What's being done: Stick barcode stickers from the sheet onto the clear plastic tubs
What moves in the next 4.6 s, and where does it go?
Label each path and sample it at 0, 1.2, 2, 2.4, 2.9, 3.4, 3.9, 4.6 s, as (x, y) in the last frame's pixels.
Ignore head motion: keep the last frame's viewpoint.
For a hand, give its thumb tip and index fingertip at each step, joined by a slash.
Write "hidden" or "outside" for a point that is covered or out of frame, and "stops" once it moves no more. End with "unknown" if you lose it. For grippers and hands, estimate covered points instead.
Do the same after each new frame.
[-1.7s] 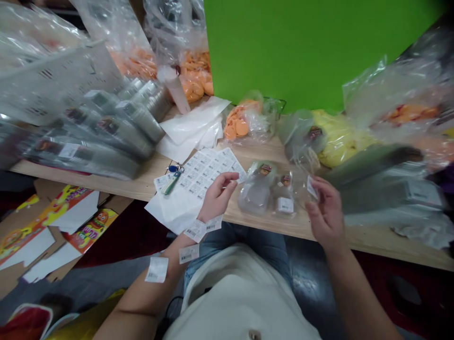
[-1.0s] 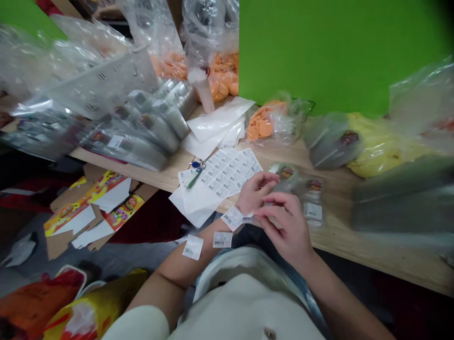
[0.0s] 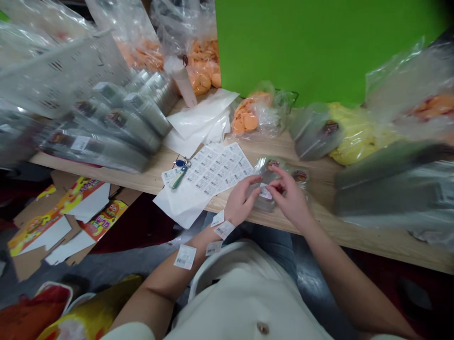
clear plastic tub: (266, 185) (301, 190) (295, 183) (334, 194) (305, 188) stops
white barcode sticker: (266, 192) (307, 190) (278, 180) (313, 204) (310, 203) stops
white barcode sticker: (224, 230) (224, 230) (224, 230) (224, 230) (224, 230) (224, 230) (282, 187) (268, 195)
left hand: (261, 190)/(263, 179) (298, 185)/(294, 178) (274, 187)/(271, 169) (288, 195)/(286, 178) (275, 188)/(280, 180) (252, 177)/(254, 171) (253, 184)/(256, 172) (263, 194)/(265, 181)
right hand: (269, 187)/(271, 168) (309, 204)/(314, 181) (306, 252)/(307, 241) (300, 214)/(309, 186) (275, 213)/(275, 192) (256, 205)/(256, 188) (287, 190)/(283, 185) (270, 190)/(264, 170)

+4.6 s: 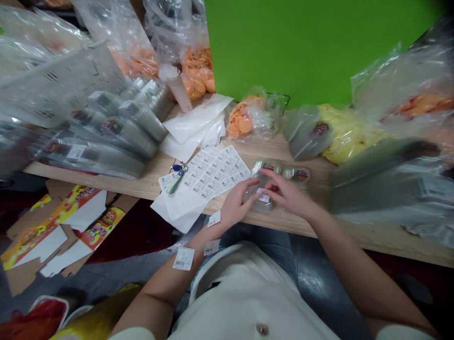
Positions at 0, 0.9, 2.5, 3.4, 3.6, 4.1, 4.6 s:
clear plastic tub: (265, 186) (264, 188) (299, 185) (299, 185) (299, 185) (299, 185) hidden
clear plastic tub: hidden hidden (263, 192) (266, 192) (266, 192) (279, 197) (296, 192)
white barcode sticker: (264, 196) (261, 197) hidden (301, 198) hidden hidden hidden
white barcode sticker: (214, 218) (214, 218) (275, 191) (266, 201) (265, 201) (284, 201) (298, 201)
left hand: (258, 195)/(260, 183) (259, 195)/(260, 178) (255, 186)/(260, 176) (262, 201)/(264, 187) (261, 199)/(263, 186) (273, 198)/(272, 182) (259, 167)/(263, 166)
right hand: (265, 191)/(259, 172) (261, 209)/(264, 185) (283, 191)/(279, 187) (271, 199)/(272, 177) (272, 205)/(277, 186) (276, 216)/(287, 188) (294, 210)/(301, 188)

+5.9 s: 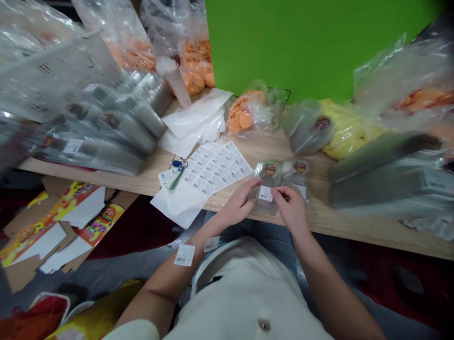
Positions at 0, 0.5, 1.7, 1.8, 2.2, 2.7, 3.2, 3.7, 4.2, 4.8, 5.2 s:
clear plastic tub: (266, 186) (267, 188) (284, 190) (291, 194) (299, 184) (297, 183) (297, 183) (297, 183) (297, 183) (297, 183) hidden
clear plastic tub: hidden hidden hidden hidden (266, 183) (266, 183) (262, 185) (260, 186) (263, 185) (266, 183) (298, 184)
white barcode sticker: (266, 194) (266, 197) (301, 196) (300, 196) (299, 194) (301, 194) (301, 194) (301, 194) (301, 194) hidden hidden
white barcode sticker: (211, 244) (211, 244) (211, 244) (211, 244) (211, 244) (211, 244) (286, 188) (261, 193) (261, 194) (272, 188) (303, 193)
left hand: (255, 201)/(262, 182) (260, 196)/(264, 182) (271, 185)/(275, 185) (269, 183)/(274, 181) (252, 179)/(258, 175) (246, 173)/(249, 169) (259, 198)/(261, 176) (256, 205)/(255, 177) (257, 196)/(255, 174) (246, 179)/(245, 170) (276, 181)/(270, 167)
right hand: (273, 190)/(271, 192) (274, 194)/(273, 195) (302, 208)/(294, 187) (340, 202)/(311, 186) (302, 205)/(305, 185) (250, 210)/(250, 186) (286, 192)/(288, 179) (264, 188)/(265, 167) (263, 191)/(263, 171) (266, 203)/(277, 177) (300, 205)/(308, 183)

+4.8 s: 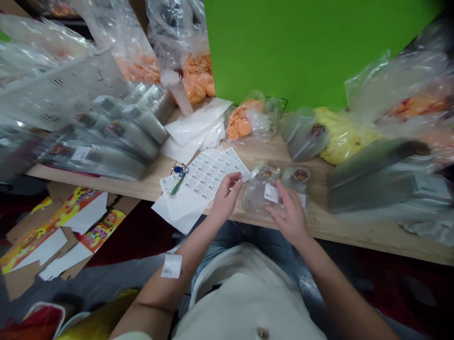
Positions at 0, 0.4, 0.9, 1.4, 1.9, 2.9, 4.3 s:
clear plastic tub: (265, 188) (296, 189) (297, 189) (297, 189) (297, 189) (297, 189) hidden
clear plastic tub: hidden (260, 189) (268, 187) (264, 190) (262, 189) (263, 188) (295, 187)
white barcode sticker: (271, 193) (301, 198) (303, 199) (303, 199) (303, 199) (303, 199) hidden
white barcode sticker: (172, 265) (172, 265) (203, 239) (266, 199) (260, 197) (260, 195) (304, 198)
left hand: (245, 183)/(244, 175) (274, 186)/(269, 172) (265, 172)/(269, 168) (263, 213)/(263, 181) (254, 199)/(256, 178) (257, 193)/(256, 175) (295, 222)/(310, 223)
right hand: (266, 207)/(276, 181) (299, 210)/(306, 187) (204, 232)/(202, 229) (271, 193)/(267, 178) (262, 193)/(260, 177) (263, 205)/(262, 188) (378, 277)/(386, 262)

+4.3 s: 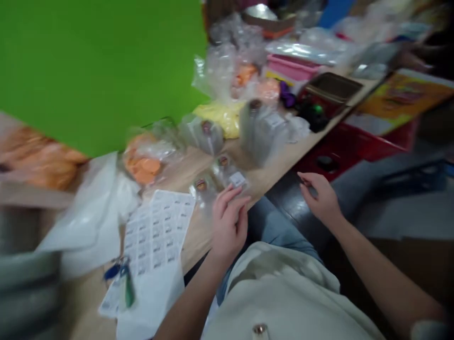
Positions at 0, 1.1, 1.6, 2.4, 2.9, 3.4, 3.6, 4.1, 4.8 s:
clear plastic tub: hidden (318, 215) (296, 224) (344, 183) (339, 247) (209, 202) (207, 203) (208, 212) (208, 212)
barcode sticker sheet: (148, 269) (148, 269) (148, 269) (148, 269) (148, 269) (148, 269) (148, 269) (154, 274) (164, 286)
left hand: (243, 209)/(249, 200) (285, 217)/(282, 219) unknown
right hand: (303, 186)/(299, 174) (315, 217)/(315, 219) (293, 215)/(293, 218) (356, 185)/(349, 184) (338, 233)/(329, 234) (213, 212)/(215, 189) (212, 210)/(213, 196) (193, 273)/(172, 272) (184, 334)/outside

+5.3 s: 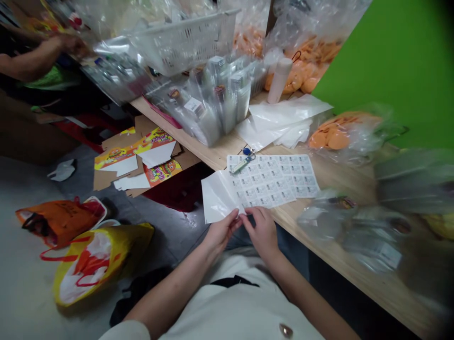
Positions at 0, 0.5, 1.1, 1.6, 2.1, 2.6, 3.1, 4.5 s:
barcode sticker sheet: (245, 191) (247, 190) (250, 189) (253, 187) (246, 186) (243, 196) (241, 209) (255, 203)
white barcode sticker: (241, 212) (218, 224) (214, 221) stops
white barcode sticker: hidden hidden (250, 195) (266, 208) (225, 209) (225, 209) (225, 209) hidden
right hand: (246, 216)/(245, 213) (235, 233)/(227, 224) (250, 195)/(248, 197) (257, 201)/(253, 194) (259, 192)/(259, 185) (252, 206)/(245, 199) (247, 202)/(245, 195) (269, 186)/(267, 179)

